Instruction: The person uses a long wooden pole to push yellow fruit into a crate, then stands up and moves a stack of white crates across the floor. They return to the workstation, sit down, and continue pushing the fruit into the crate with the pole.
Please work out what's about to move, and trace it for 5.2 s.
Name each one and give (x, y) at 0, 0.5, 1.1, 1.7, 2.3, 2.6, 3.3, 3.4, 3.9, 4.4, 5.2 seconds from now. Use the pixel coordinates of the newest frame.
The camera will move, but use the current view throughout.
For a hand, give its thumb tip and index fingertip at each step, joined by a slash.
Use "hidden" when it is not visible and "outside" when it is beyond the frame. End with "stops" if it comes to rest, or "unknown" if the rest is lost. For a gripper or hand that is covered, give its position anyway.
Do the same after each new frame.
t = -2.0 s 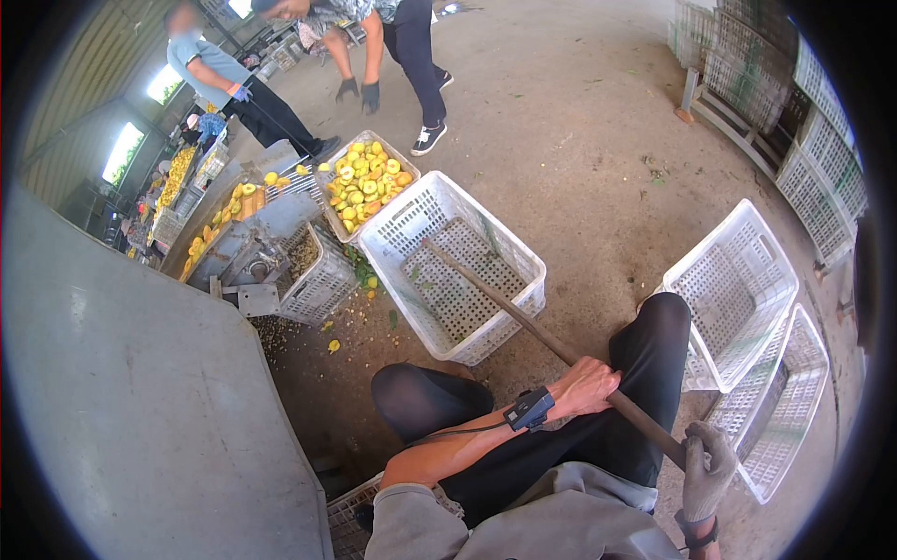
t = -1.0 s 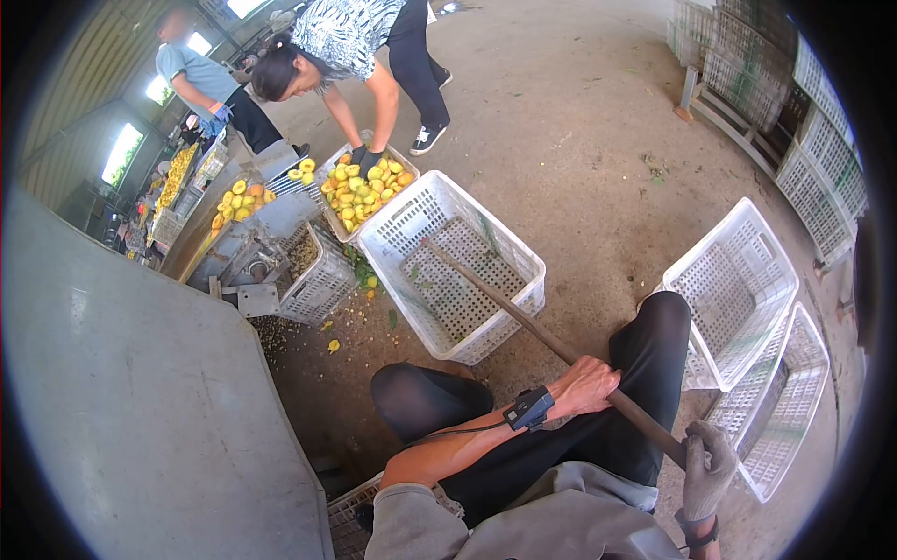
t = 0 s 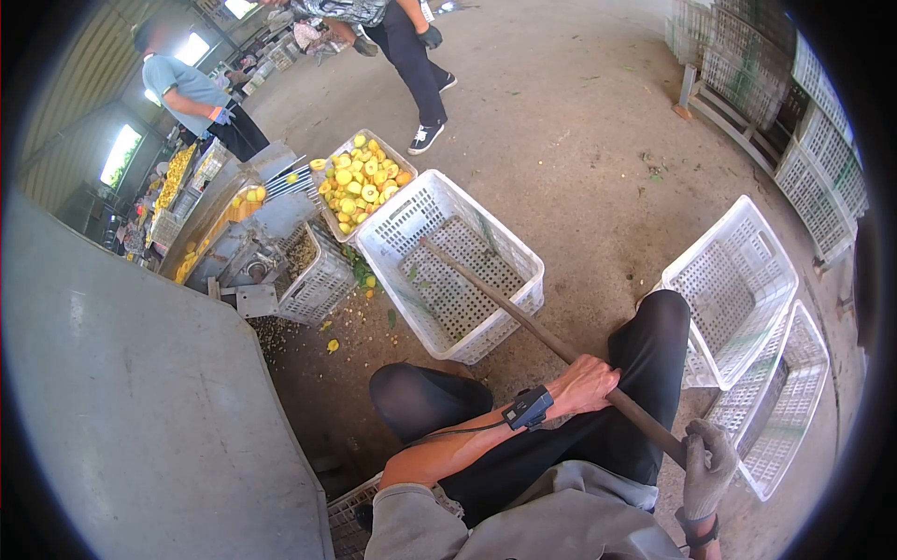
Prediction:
long wooden pole: (563, 353) (565, 353) (565, 352) (564, 352) (564, 353) (563, 353) (562, 353) (562, 353) (563, 353) (566, 343) (479, 253)
white plastic crate with lettering: (450, 266) (450, 266) (450, 266) (450, 266) (450, 266) (450, 266) (450, 266) (450, 266) (450, 266) (447, 269) (393, 230)
left hand: (609, 398)/(603, 383) (607, 398)/(602, 385) (607, 398)/(602, 385) (609, 396)/(602, 385) (609, 397)/(602, 384) (609, 399)/(602, 383) (605, 397)/(602, 380) (605, 397)/(602, 380) (605, 395)/(603, 379) (619, 400)/(607, 367) (546, 286)/(536, 261)
right hand: (693, 444)/(696, 430) (693, 444)/(695, 429) (693, 443)/(695, 430) (695, 442)/(694, 429) (664, 467)/(678, 433) (666, 465)/(677, 436) (668, 462)/(678, 434) (671, 461)/(678, 432) (670, 461)/(677, 432) (677, 449)/(686, 421) (561, 300)/(560, 277)

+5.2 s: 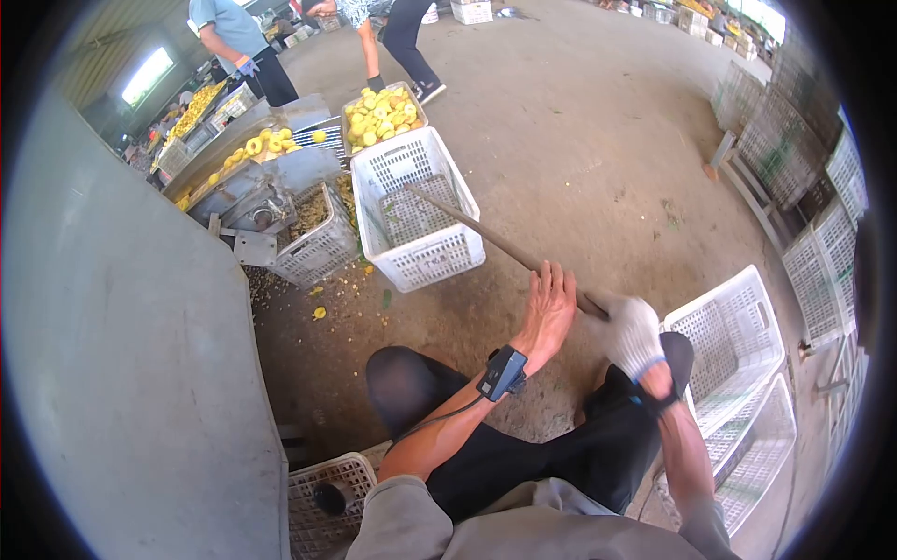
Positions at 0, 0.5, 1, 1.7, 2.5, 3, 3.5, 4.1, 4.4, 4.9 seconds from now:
long wooden pole: (513, 252) (462, 200) (474, 204) (631, 257) (708, 283) (692, 242) (695, 246) (656, 223) (660, 223) (652, 226)
white plastic crate with lettering: (416, 210) (392, 182) (403, 171) stops
white plastic crate: (720, 350) (720, 350) (720, 350) (720, 350) (722, 329) (716, 331) (697, 314) (647, 285) (592, 287) (504, 285)
left hand: (566, 300)/(564, 273) (518, 280)/(498, 236) (551, 275)/(524, 221) (644, 301)/(645, 253) (672, 363)/(682, 349) (671, 383)/(674, 369) (652, 390)/(650, 376) (625, 380)/(616, 366) (588, 380)/(576, 367) (517, 376)/(498, 368)
right hand: (586, 315)/(588, 294) (510, 227)/(511, 218) (560, 249)/(559, 224) (729, 423)/(739, 389) (732, 396)/(745, 372) (716, 341)/(724, 314) (720, 337)/(725, 316) (706, 322)/(705, 302) (714, 326)/(710, 308) (710, 328)/(704, 313)

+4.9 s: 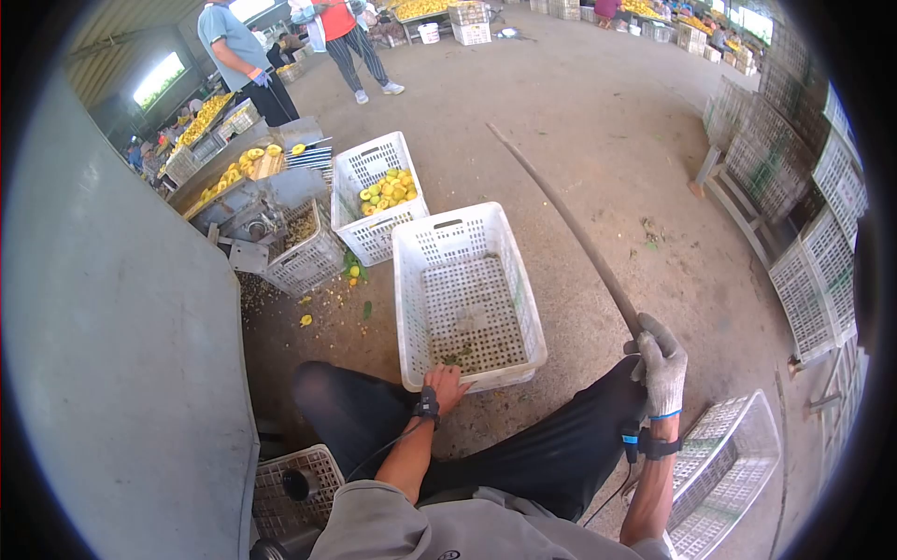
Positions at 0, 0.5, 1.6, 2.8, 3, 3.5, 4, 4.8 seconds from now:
long wooden pole: (583, 239) (591, 262) (539, 396) (525, 406) (525, 407) (522, 382) (520, 378) (511, 370)
white plastic crate: (465, 298) (427, 286) stops
white crate with green stripe: (719, 476) (719, 476) (719, 476) (708, 451) (694, 401) (595, 286) (581, 275) (571, 270)
left hand: (472, 382)/(456, 374) (447, 358)/(427, 351) (526, 357)/(527, 370) (520, 361)/(518, 370) (520, 361)/(517, 371) (522, 358)/(526, 378) stops
right hand: (645, 337)/(642, 323) (696, 409)/(697, 393) (607, 499)/(617, 476) (661, 458)/(664, 460) (639, 429)/(646, 427) (605, 370)/(609, 356) (589, 364)/(597, 359) (576, 486)/(584, 454)

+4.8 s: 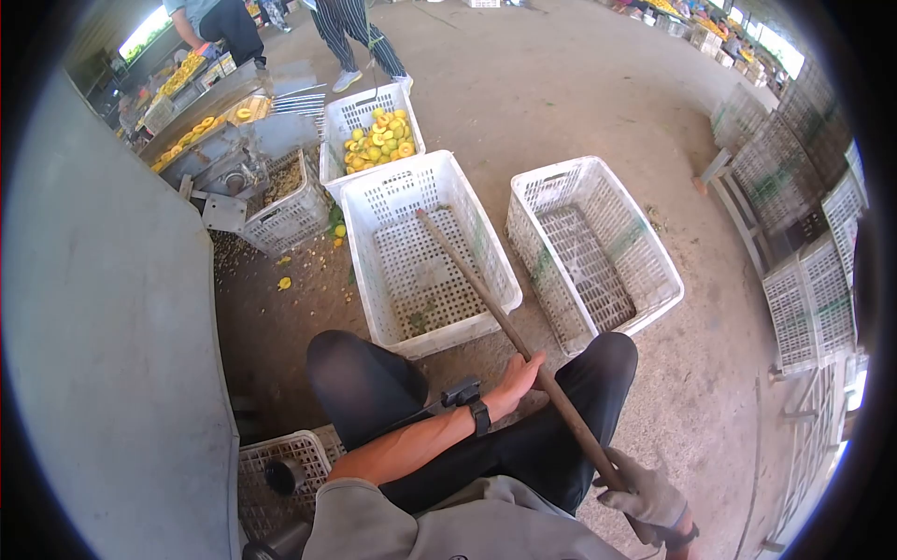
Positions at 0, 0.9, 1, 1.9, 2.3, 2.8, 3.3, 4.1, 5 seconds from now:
right hand: (607, 496)/(610, 461) (619, 513)/(629, 479) stops

